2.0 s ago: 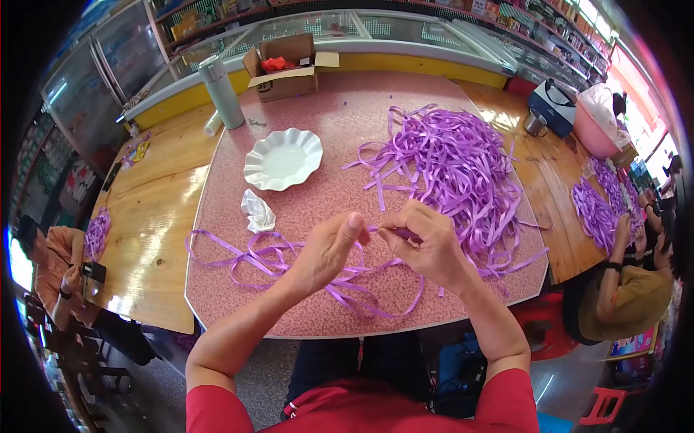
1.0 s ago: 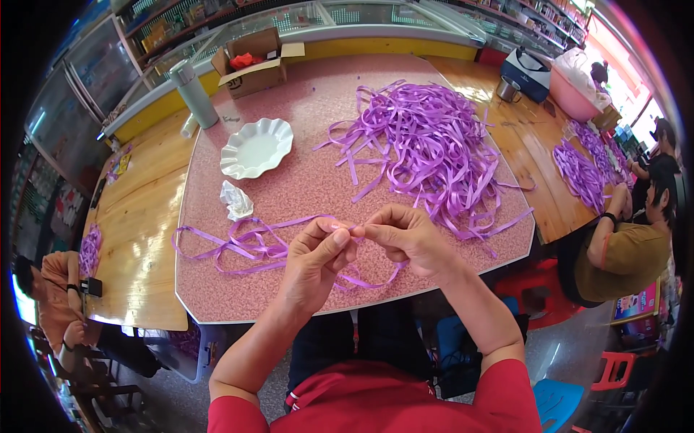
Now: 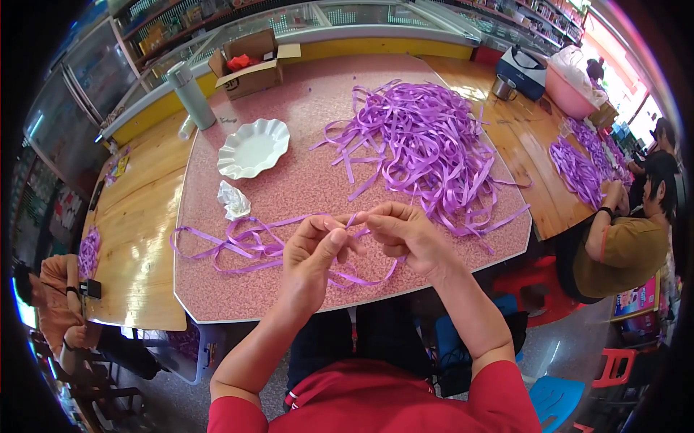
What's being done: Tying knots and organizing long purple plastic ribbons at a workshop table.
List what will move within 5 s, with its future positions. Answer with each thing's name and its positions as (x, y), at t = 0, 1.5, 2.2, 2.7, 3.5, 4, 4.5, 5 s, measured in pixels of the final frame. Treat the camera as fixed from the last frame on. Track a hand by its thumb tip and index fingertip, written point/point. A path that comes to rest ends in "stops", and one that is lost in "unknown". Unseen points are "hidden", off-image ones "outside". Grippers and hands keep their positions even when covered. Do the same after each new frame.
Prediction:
long purple ribbon: (351, 221) (360, 224) (361, 231) (363, 230) (365, 225) (361, 226) (366, 227) (371, 230)
left hand: (338, 230)/(338, 231) (356, 230)/(356, 223) (358, 232)/(357, 231) (360, 230)/(362, 229) (363, 232)/(353, 220) (357, 234)/(355, 225) (361, 234)/(355, 229) (368, 239)/(366, 241)
right hand: (375, 217)/(369, 217) (367, 229)/(368, 220) (371, 224)/(367, 233) (370, 224)/(366, 230) (375, 218)/(369, 226) (370, 224)/(369, 225) (375, 235)/(375, 224) (380, 239)/(378, 232)

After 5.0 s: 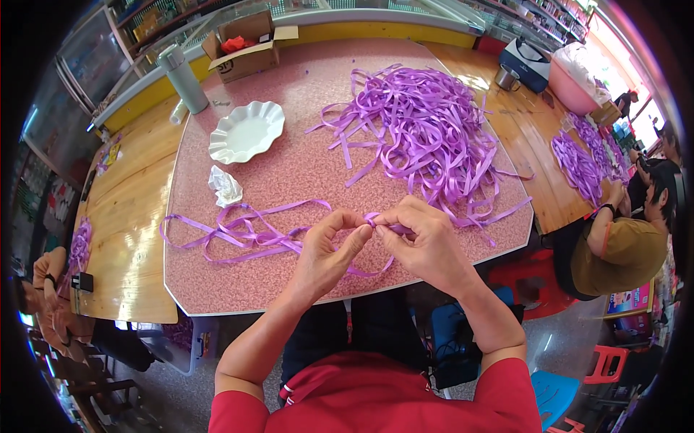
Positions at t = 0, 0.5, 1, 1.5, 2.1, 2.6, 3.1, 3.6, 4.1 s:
long purple ribbon: (371, 219) (372, 219) (372, 221) (374, 222) (380, 234) (386, 270) (420, 301) (427, 242) (421, 219)
left hand: (368, 228)/(365, 230) (372, 230)/(371, 236) (373, 234)/(374, 234) (373, 232)/(375, 237) (370, 235)/(368, 229) (372, 283)/(363, 278) (418, 267)/(421, 249) (426, 141)/(432, 135) (314, 214)/(316, 209)
right hand: (381, 229)/(378, 220) (384, 233)/(380, 224) (386, 233)/(380, 225) (387, 237)/(381, 222) (393, 240)/(390, 232) (394, 281)/(395, 273) (435, 311)/(439, 298) (450, 382)/(439, 375) (549, 193)/(533, 190)

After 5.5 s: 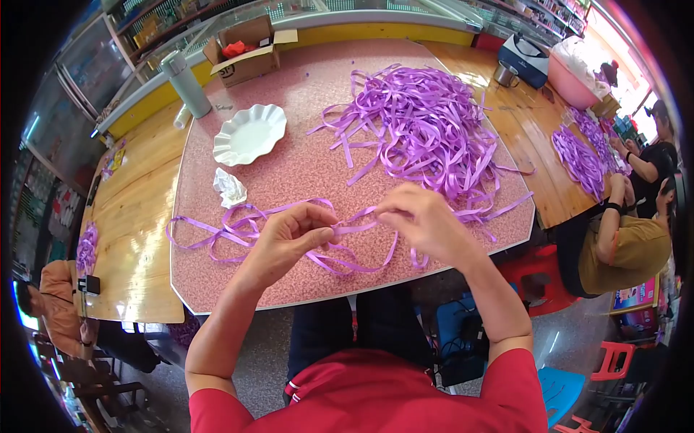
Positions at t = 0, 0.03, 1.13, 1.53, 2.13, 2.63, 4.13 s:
long purple ribbon: (352, 227) (351, 229) (345, 227) (351, 221) (363, 213) (360, 228) (348, 223)
left hand: (332, 233)/(335, 219) (335, 234)/(338, 220) (337, 208)/(345, 233) (343, 217)/(346, 231) (353, 221)/(353, 231) (347, 237)/(348, 239) (336, 220)/(338, 222)
right hand: (378, 213)/(374, 199) (374, 211)/(370, 194) (358, 226)/(357, 215) (359, 230)/(357, 220) (363, 232)/(361, 221) (375, 218)/(366, 214) (358, 225)/(354, 220)

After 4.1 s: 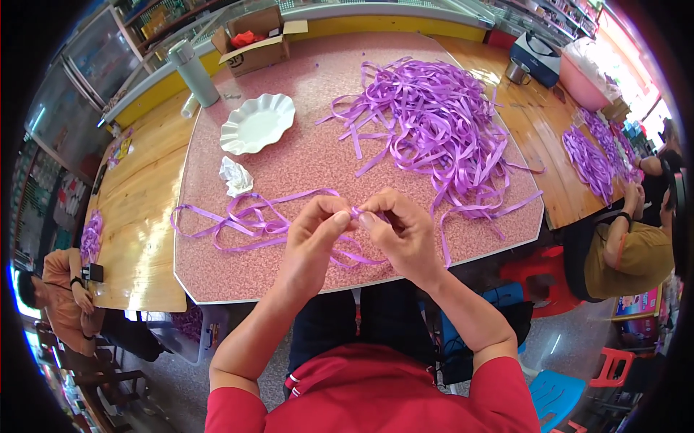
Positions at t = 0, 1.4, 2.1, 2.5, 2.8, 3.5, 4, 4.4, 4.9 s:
left hand: (343, 211)/(345, 213) (351, 224)/(345, 218) (353, 220)/(356, 225) (351, 234)/(347, 232) (354, 232)/(353, 222) (349, 225)/(344, 220) (337, 213)/(351, 214) (346, 219)/(348, 212) (355, 222)/(347, 213)

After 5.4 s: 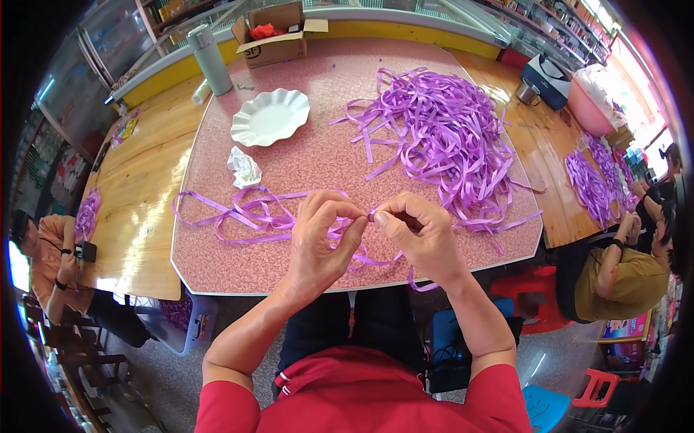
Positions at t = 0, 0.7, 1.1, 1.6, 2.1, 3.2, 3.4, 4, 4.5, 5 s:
long purple ribbon: (372, 215) (373, 219) (373, 220) (371, 221) (370, 225) (367, 255) (363, 254) (372, 239) (371, 238) (376, 237)
left hand: (363, 223)/(358, 215) (368, 229)/(359, 224) (370, 231)/(363, 227) (369, 229)/(363, 227) (364, 228)/(364, 228) (353, 267)/(347, 269) (347, 263)/(349, 275) (355, 245)/(354, 236) (347, 239)/(348, 234) (366, 239)/(361, 230)
right hand: (382, 220)/(380, 220) (383, 229)/(380, 221) (382, 229)/(378, 220) (384, 229)/(378, 220) (379, 231)/(371, 218) (380, 250)/(384, 248) (382, 248)/(386, 246) (390, 242)/(394, 239) (389, 241)/(395, 237) (386, 238)/(392, 236)

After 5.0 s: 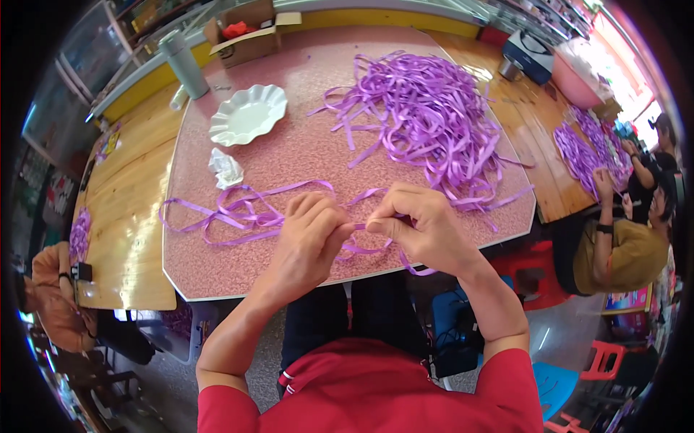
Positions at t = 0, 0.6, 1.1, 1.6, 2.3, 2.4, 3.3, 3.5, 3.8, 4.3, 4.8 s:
long purple ribbon: (360, 226) (346, 245) (389, 279) (343, 269) (357, 248) (361, 242) (378, 240) (379, 239) (382, 239) (400, 225) (350, 197)
left hand: (350, 229)/(344, 220) (274, 215)/(272, 223) (376, 299)/(392, 276) (283, 262)/(284, 256) (171, 240)/(173, 247) (163, 238)/(165, 246) (417, 328)/(427, 279) (463, 287)/(471, 249) (444, 250)/(472, 246) (346, 200)/(372, 185) (246, 178)/(266, 161)
right hand: (370, 226)/(376, 224) (409, 271)/(407, 253) (390, 292)/(389, 281) (397, 280)/(395, 272) (474, 252)/(476, 245) (486, 244)/(487, 239) (485, 265)/(484, 257) (466, 283)/(470, 270) (439, 288)/(456, 268) (517, 277)/(514, 262) (576, 238)/(573, 232)

